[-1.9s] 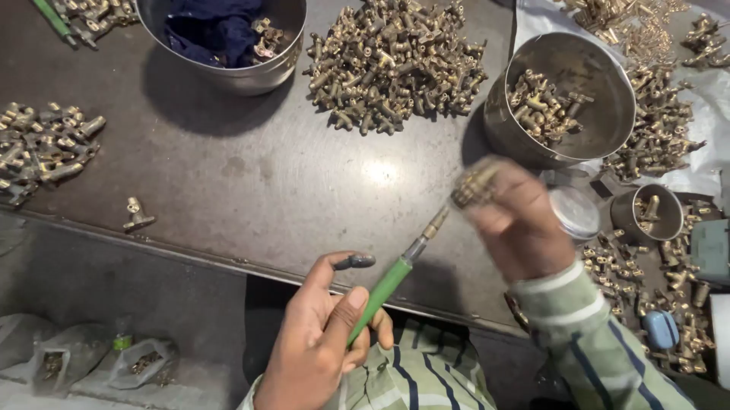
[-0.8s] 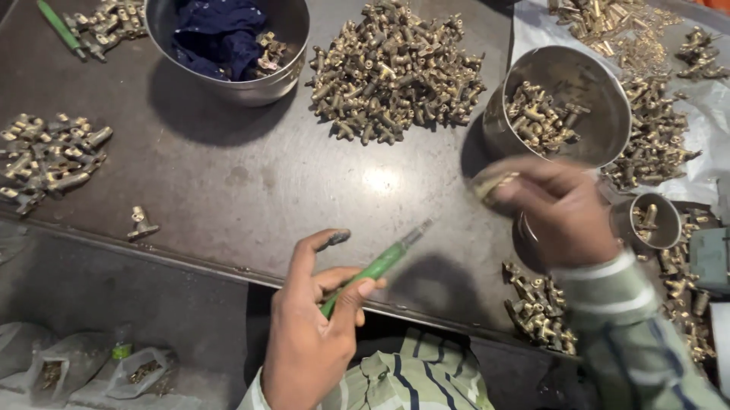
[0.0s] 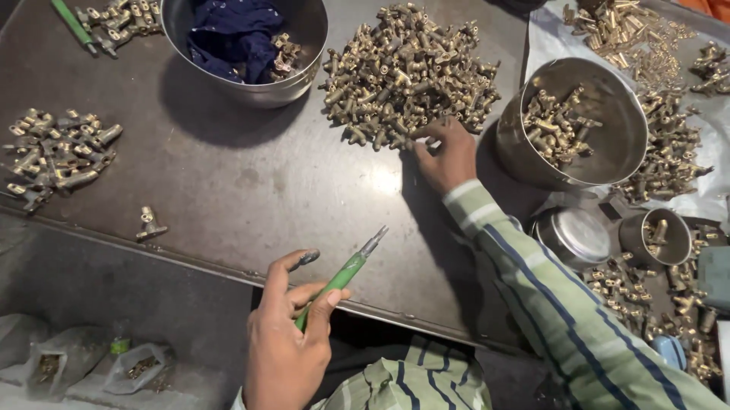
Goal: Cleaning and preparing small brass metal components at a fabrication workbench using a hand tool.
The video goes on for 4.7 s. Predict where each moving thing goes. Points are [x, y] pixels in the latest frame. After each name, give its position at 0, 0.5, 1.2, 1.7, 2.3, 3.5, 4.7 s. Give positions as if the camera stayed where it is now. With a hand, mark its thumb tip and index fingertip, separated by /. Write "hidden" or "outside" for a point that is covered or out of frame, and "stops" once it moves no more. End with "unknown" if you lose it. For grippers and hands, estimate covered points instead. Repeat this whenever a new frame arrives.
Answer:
green-handled hand tool: [342, 277] [358, 276] [381, 276] [359, 318] [308, 339] [370, 303] [503, 333]
small brass valve fitting: [424, 139] [431, 191] [432, 240] [407, 271] [339, 290] [394, 254] hidden
left hand: [333, 291]/[310, 251] [246, 225]/[252, 221] [371, 292]/[355, 252] [349, 334]/[333, 282] [300, 360]/[280, 328] [359, 320]/[342, 288] [355, 303]/[408, 240]
right hand: [414, 143]/[416, 135] [438, 176]/[432, 180] [442, 242]/[428, 229] [412, 273]/[401, 263] [384, 253]/[372, 237] [396, 255]/[383, 243] [467, 290]/[442, 269]

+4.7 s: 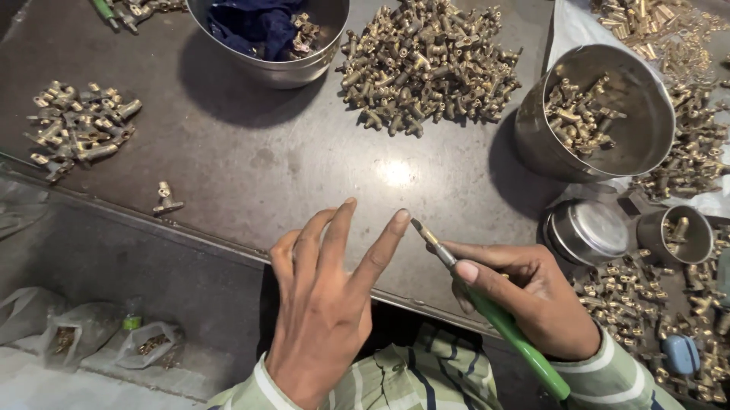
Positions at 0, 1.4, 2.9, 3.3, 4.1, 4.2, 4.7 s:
green-handled hand tool: [498, 317] [382, 254] [387, 259] [389, 253] [384, 269] [390, 256] [368, 260]
small brass valve fitting: hidden [449, 211] [460, 200] [445, 220] [455, 231] [448, 221] hidden
left hand: [349, 278]/[403, 212] [360, 267]/[352, 236] [375, 269]/[365, 235] [367, 267]/[366, 245] [371, 280]/[353, 247] [362, 279]/[366, 257] [360, 270]/[341, 223]
right hand: [464, 272]/[440, 250] [476, 213]/[451, 191] [484, 196]/[459, 187] [464, 215]/[445, 211] [510, 221]/[467, 225] [471, 213]/[445, 205] [635, 117]/[642, 91]

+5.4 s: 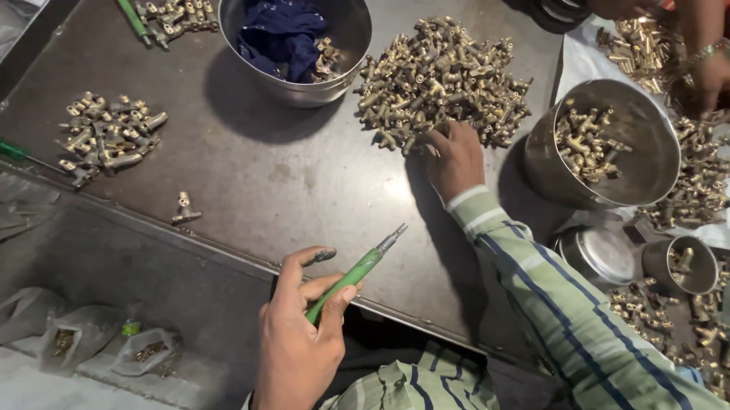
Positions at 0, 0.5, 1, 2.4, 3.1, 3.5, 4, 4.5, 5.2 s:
green-handled hand tool: [356, 273] [391, 260] [385, 279] [471, 309] [516, 339] [514, 342] [476, 307] [402, 282] [404, 295]
small brass valve fitting: [427, 141] [464, 217] [421, 247] hidden hidden hidden hidden [485, 217] [483, 253]
left hand: [348, 285]/[325, 253] [389, 269]/[368, 231] [380, 302]/[394, 260] [417, 318]/[383, 244] [380, 297]/[423, 234] [391, 303]/[442, 246] [430, 325]/[402, 232] [385, 294]/[374, 264] [385, 300]/[369, 261]
right hand: [421, 149]/[421, 140] [480, 219]/[466, 200] [426, 251]/[404, 235] [463, 270]/[440, 254] [486, 291]/[454, 264] [484, 291]/[455, 262] [472, 260]/[445, 242] [516, 209]/[490, 196] [497, 257]/[485, 233]

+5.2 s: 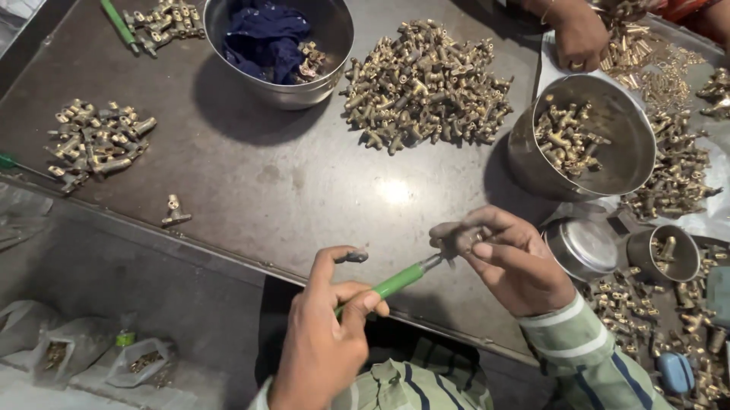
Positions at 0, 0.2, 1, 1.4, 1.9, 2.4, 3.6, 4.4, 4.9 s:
green-handled hand tool: [390, 285] [388, 273] [397, 277] [390, 283] [395, 284] [387, 289] [348, 250] [383, 258] [288, 327]
small brass valve fitting: [464, 240] [453, 231] [485, 207] [460, 241] [511, 192] [464, 251] hidden hidden hidden
small brass valve fitting: hidden hidden hidden hidden hidden hidden [420, 128] [419, 213] [319, 284]
left hand: [371, 290]/[355, 254] [381, 284]/[368, 243] [387, 284]/[379, 258] [386, 288]/[373, 251] [379, 298]/[371, 252] [386, 294]/[366, 251] [340, 271]/[319, 227] [370, 282]/[361, 236] [284, 340]/[265, 313]
right hand: [477, 243]/[466, 221] [471, 227]/[458, 220] [498, 212]/[483, 202] [494, 242]/[479, 236] [538, 193]/[517, 182] [521, 243]/[505, 257] [414, 116]/[424, 114] [426, 236]/[424, 224] [398, 256]/[385, 245]

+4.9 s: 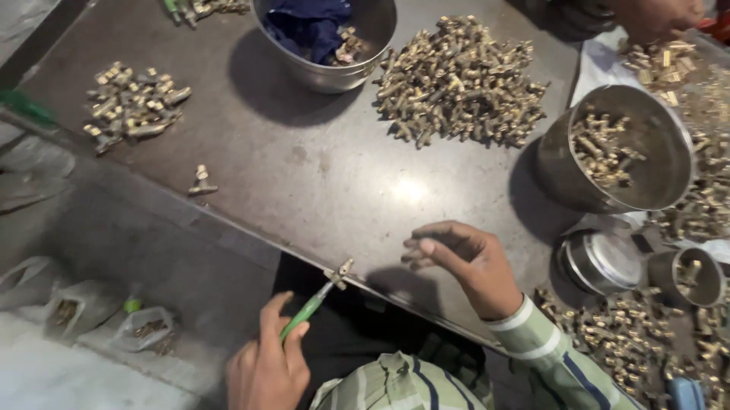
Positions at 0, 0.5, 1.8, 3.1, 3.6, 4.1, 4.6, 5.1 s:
green-handled hand tool: [306, 311] [385, 288] [526, 337] [425, 266] [420, 279] [435, 278] [429, 267] [422, 280]
small brass valve fitting: [340, 273] [481, 229] hidden [472, 241] [475, 245] [483, 241] [489, 235] [471, 240]
left hand: [301, 324]/[285, 294] [371, 297]/[358, 261] [404, 292]/[468, 232] [398, 288]/[401, 260] [401, 290]/[389, 246] [415, 288]/[412, 258] [421, 278]/[415, 241] [402, 289]/[399, 259]
right hand: [424, 254]/[412, 242] [473, 218]/[453, 208] [502, 277]/[465, 263] [497, 240]/[477, 220] [488, 245]/[475, 235] [502, 239]/[486, 226] [506, 232]/[487, 215] [490, 241]/[478, 227]

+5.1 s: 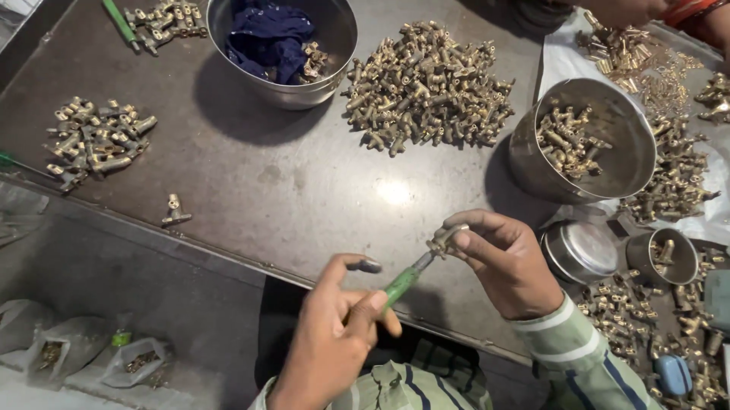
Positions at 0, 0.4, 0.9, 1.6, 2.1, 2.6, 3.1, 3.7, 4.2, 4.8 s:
green-handled hand tool: [399, 286] [407, 284] [406, 273] [363, 270] [320, 263] [409, 264] [380, 284] [343, 330] [326, 316] [421, 316]
small brass valve fitting: hidden hidden hidden hidden [410, 160] [456, 233] [431, 254] [394, 288] [362, 279] hidden
left hand: [380, 297]/[375, 267] [394, 298]/[393, 266] [393, 294]/[386, 259] [360, 281]/[339, 241] [320, 278]/[295, 240] [392, 285]/[393, 244] [381, 317]/[390, 279] [344, 340]/[328, 296] [321, 329]/[311, 304] [410, 315]/[385, 253]
right hand: [463, 239]/[451, 226] [476, 234]/[460, 220] [473, 237]/[460, 224] [448, 149]/[447, 140] [419, 158]/[419, 154] [465, 245]/[459, 225] [442, 262]/[427, 245] [405, 300]/[382, 274] [366, 278]/[358, 269] [439, 282]/[415, 271]

